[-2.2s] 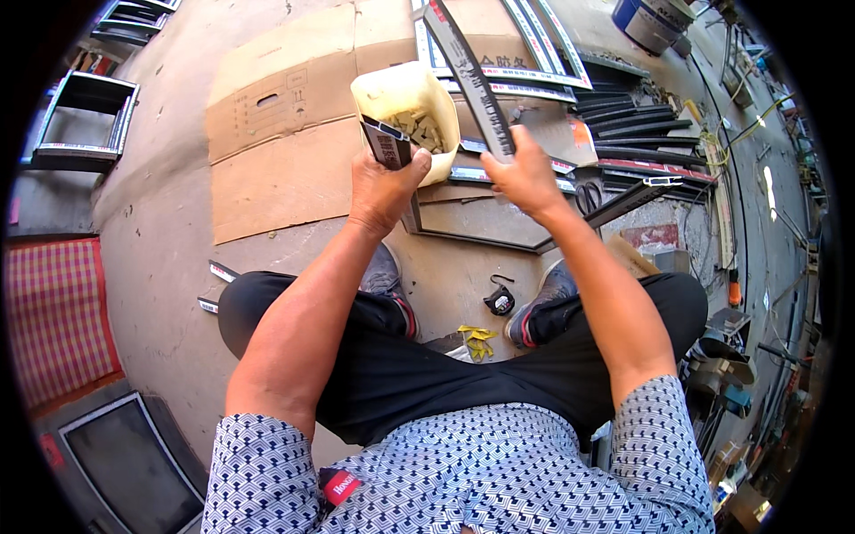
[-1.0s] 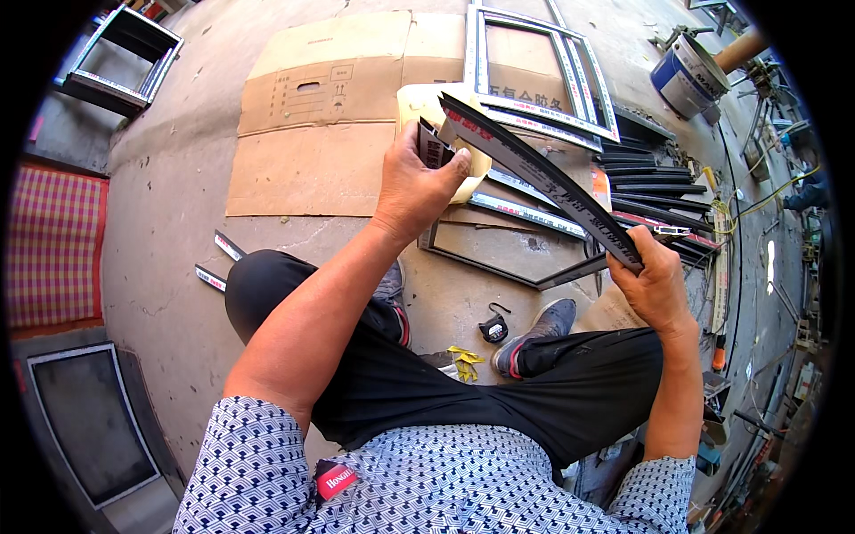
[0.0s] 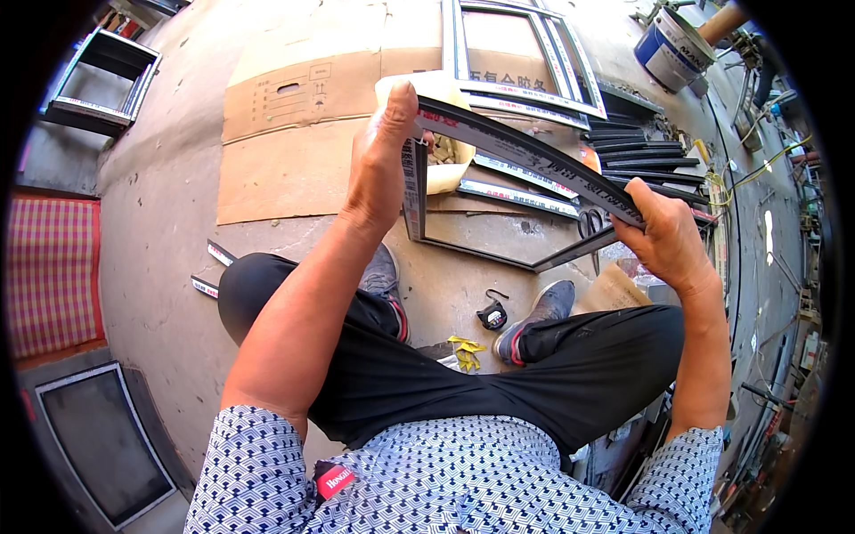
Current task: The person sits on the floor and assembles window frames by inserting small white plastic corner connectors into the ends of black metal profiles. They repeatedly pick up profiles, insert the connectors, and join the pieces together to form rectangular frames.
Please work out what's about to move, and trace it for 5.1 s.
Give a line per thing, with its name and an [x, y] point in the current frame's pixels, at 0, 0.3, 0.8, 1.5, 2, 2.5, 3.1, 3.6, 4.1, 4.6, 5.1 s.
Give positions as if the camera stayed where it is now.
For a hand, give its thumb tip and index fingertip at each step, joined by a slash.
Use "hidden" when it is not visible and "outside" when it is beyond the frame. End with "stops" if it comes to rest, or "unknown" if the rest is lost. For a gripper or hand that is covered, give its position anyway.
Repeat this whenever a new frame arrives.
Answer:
three-sided black metal window frame: [477, 254] [476, 254] [475, 259] [477, 260] [480, 259] [479, 256] [484, 259] [510, 258] [536, 264] [553, 270] [559, 264]
black metal profile with printed film: [529, 151] [530, 151] [528, 152] [526, 152] [526, 150] [518, 143] [519, 150] [540, 148] [545, 148] [553, 143] [525, 125]
left hand: [403, 88]/[436, 107] [405, 91]/[433, 108] [410, 94]/[433, 111] [406, 97]/[428, 114] [401, 94]/[425, 113] [397, 95]/[428, 115] [399, 104]/[421, 111] [383, 97]/[404, 100] [389, 97]/[386, 72] [553, 171]/[527, 130] [519, 146]/[485, 125]
right hand: [622, 216]/[637, 206] [617, 219]/[630, 202] [621, 217]/[636, 202] [621, 211]/[635, 199] [625, 209]/[634, 192] [618, 196]/[620, 167] [613, 198]/[616, 172] [684, 189]/[679, 155] [625, 201]/[632, 186] [613, 190]/[619, 167] [591, 176]/[594, 165]

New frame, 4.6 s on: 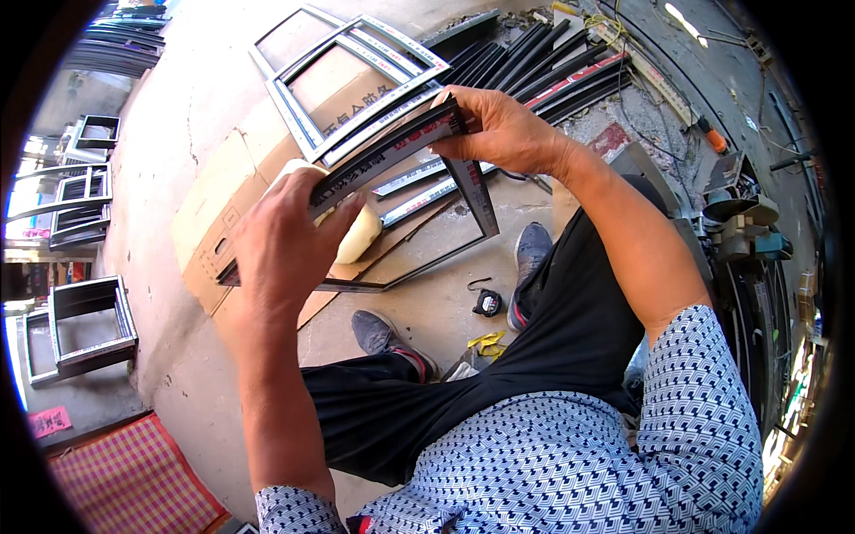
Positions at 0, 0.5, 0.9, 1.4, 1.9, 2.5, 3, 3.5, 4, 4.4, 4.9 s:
three-sided black metal window frame: [438, 260] [435, 255] [434, 257] [433, 254] [432, 255] [433, 255] [431, 256] [429, 256] [417, 262] stops
black metal profile with printed film: [345, 175] [316, 185] [311, 183] [303, 178] [306, 179] [335, 167] [351, 176] [343, 180] [360, 159] [378, 175] [378, 178]
left hand: [357, 197]/[322, 185] [324, 203]/[293, 212] [317, 202]/[284, 215] [307, 199]/[277, 214] [307, 199]/[280, 213] [356, 173]/[321, 184] [397, 162]/[359, 178] [238, 234]/[198, 226] [216, 250]/[247, 238] [241, 263]/[260, 259] [257, 269]/[278, 254]
right hand: [435, 150]/[423, 127] [400, 163]/[399, 150] [402, 157]/[404, 145] [398, 161]/[401, 148] [400, 161]/[399, 145] [421, 152]/[429, 131] [459, 86]/[444, 119] [451, 87]/[445, 113] [459, 79]/[448, 105] [495, 85]/[478, 106] [469, 138]/[470, 135]

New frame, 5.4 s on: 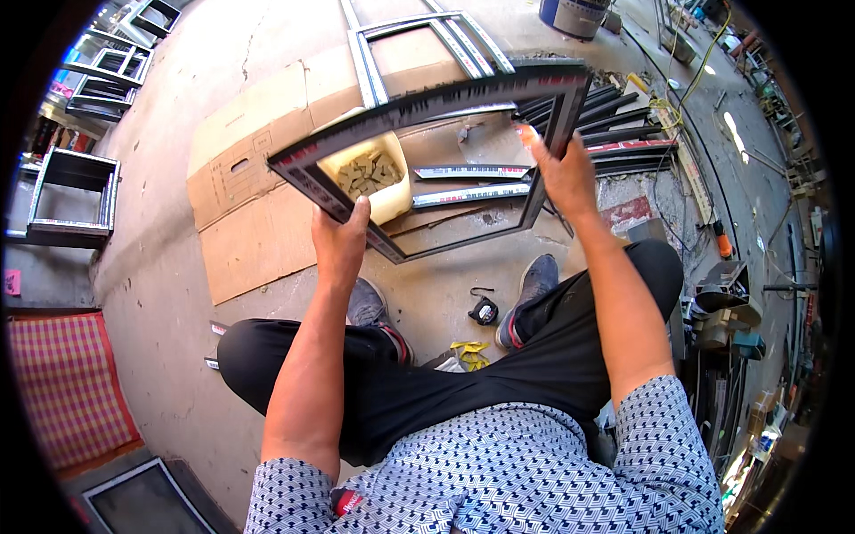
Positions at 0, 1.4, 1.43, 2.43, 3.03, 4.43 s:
three-sided black metal window frame: [462, 244] [358, 180] [360, 176] [502, 46] stops
black metal profile with printed film: [425, 105] [510, 99] [511, 96] [500, 108] stops
left hand: [366, 195]/[355, 196] [364, 181]/[377, 194] [362, 180]/[378, 192] [433, 228]/[423, 239] [413, 307]/[401, 310] [422, 341]/[414, 334]
right hand: [534, 139]/[552, 145] [498, 222]/[492, 227] [499, 218]/[493, 222] [474, 136]/[473, 141] [518, 200]/[518, 194] [533, 252]/[529, 236]

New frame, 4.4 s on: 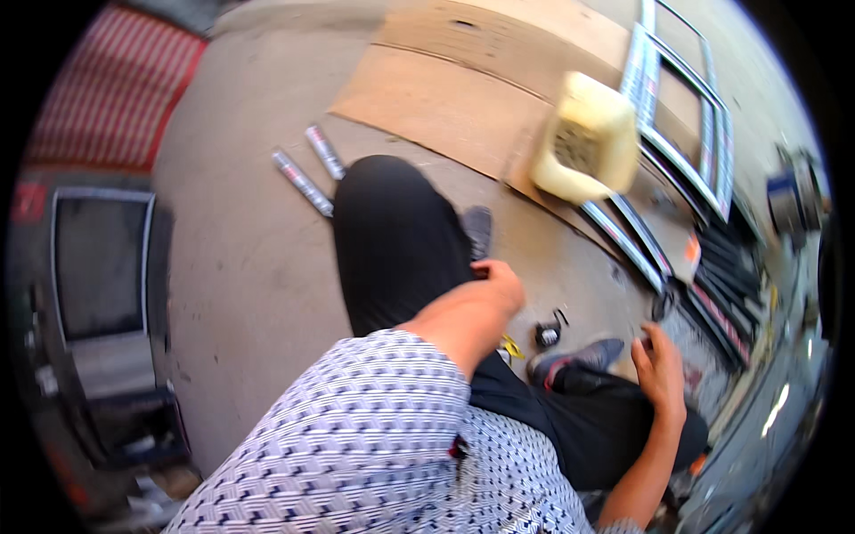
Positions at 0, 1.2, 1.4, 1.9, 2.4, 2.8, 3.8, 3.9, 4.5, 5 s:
left hand: [479, 306]/[475, 292] [454, 295]/[444, 291] [454, 300]/[443, 293] [458, 305]/[447, 296] [462, 303]/[448, 299] [459, 296]/[445, 292] [460, 300]/[443, 297] [461, 302]/[444, 298] stops
right hand: [638, 340]/[645, 324] [589, 299]/[588, 285] [586, 297]/[585, 282] [584, 295]/[583, 277] [580, 295]/[580, 276] [580, 292]/[579, 274] [582, 297]/[582, 279] stops

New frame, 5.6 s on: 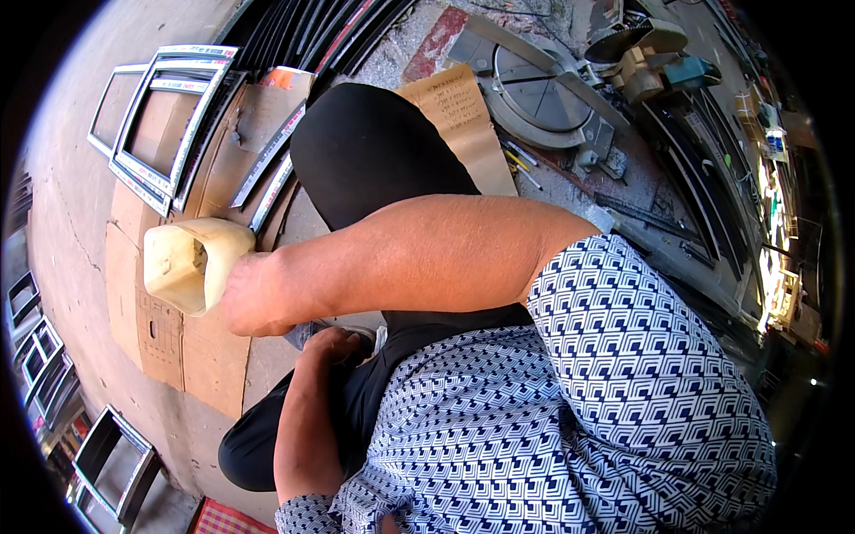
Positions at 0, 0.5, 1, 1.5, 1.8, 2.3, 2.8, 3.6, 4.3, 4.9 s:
black metal profile with printed film: [274, 188] [274, 188] [274, 188] [274, 188] [274, 188] [274, 188] [274, 188] [274, 188] [274, 188] [281, 163]
left hand: [354, 340]/[357, 351] [354, 338]/[352, 348] [356, 338]/[353, 347] [365, 313]/[358, 314] [368, 304]/[361, 298] [365, 299]/[361, 293] [365, 298]/[361, 293] [355, 290]/[350, 279] [295, 231]/[280, 221] [283, 212]/[268, 200]
right hand: [275, 315]/[264, 311] [272, 315]/[263, 312] [274, 315]/[264, 310] [289, 303]/[282, 300] [304, 298]/[296, 296] [306, 300]/[294, 296] [309, 300]/[295, 294] [308, 309]/[292, 306] [320, 331]/[308, 320] [331, 329]/[311, 314]

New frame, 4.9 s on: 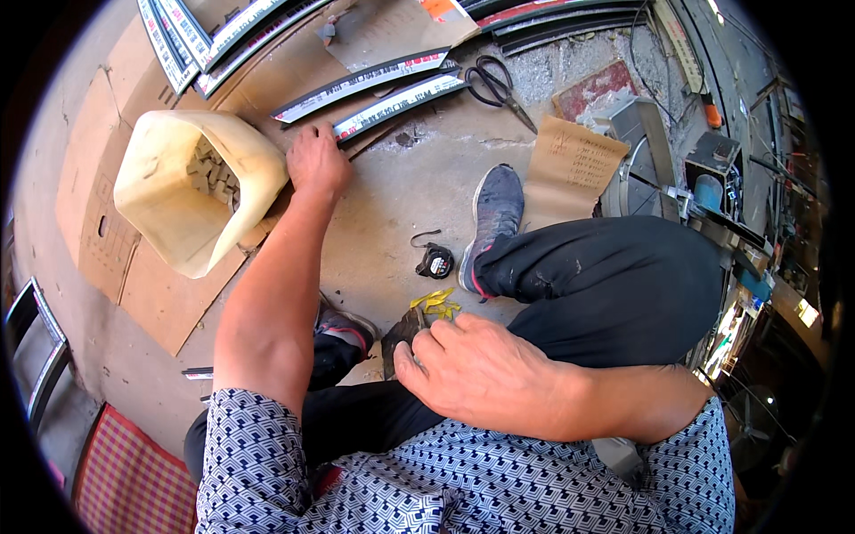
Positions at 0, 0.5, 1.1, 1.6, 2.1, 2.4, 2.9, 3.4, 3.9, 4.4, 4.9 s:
black metal profile with printed film: [393, 104] [399, 112] [403, 131] [416, 154] [319, 188] [256, 249] [114, 348] [146, 292] [172, 262] [252, 256] [256, 280]
black metal profile with printed film: hidden hidden [408, 137] [420, 154] [368, 124] [313, 160] [324, 141] [307, 150] [315, 129] [320, 150] [302, 181]
left hand: [339, 153]/[326, 129] [330, 148]/[330, 131] [356, 179]/[345, 160] [401, 223]/[389, 216] [405, 251]/[410, 194] [352, 269]/[363, 230] [251, 299]/[253, 264] [287, 287]/[273, 252] [294, 272]/[286, 243] [333, 284]/[378, 247] [379, 300]/[388, 218]
right hand: [442, 377]/[415, 349] [442, 372]/[415, 341] [440, 366]/[423, 339] [443, 310]/[436, 291] [373, 206]/[399, 149] [319, 201]/[324, 204] [344, 170]/[331, 176] [336, 202]/[322, 182] [344, 198]/[322, 172] [341, 226]/[335, 151] [321, 251]/[335, 177]

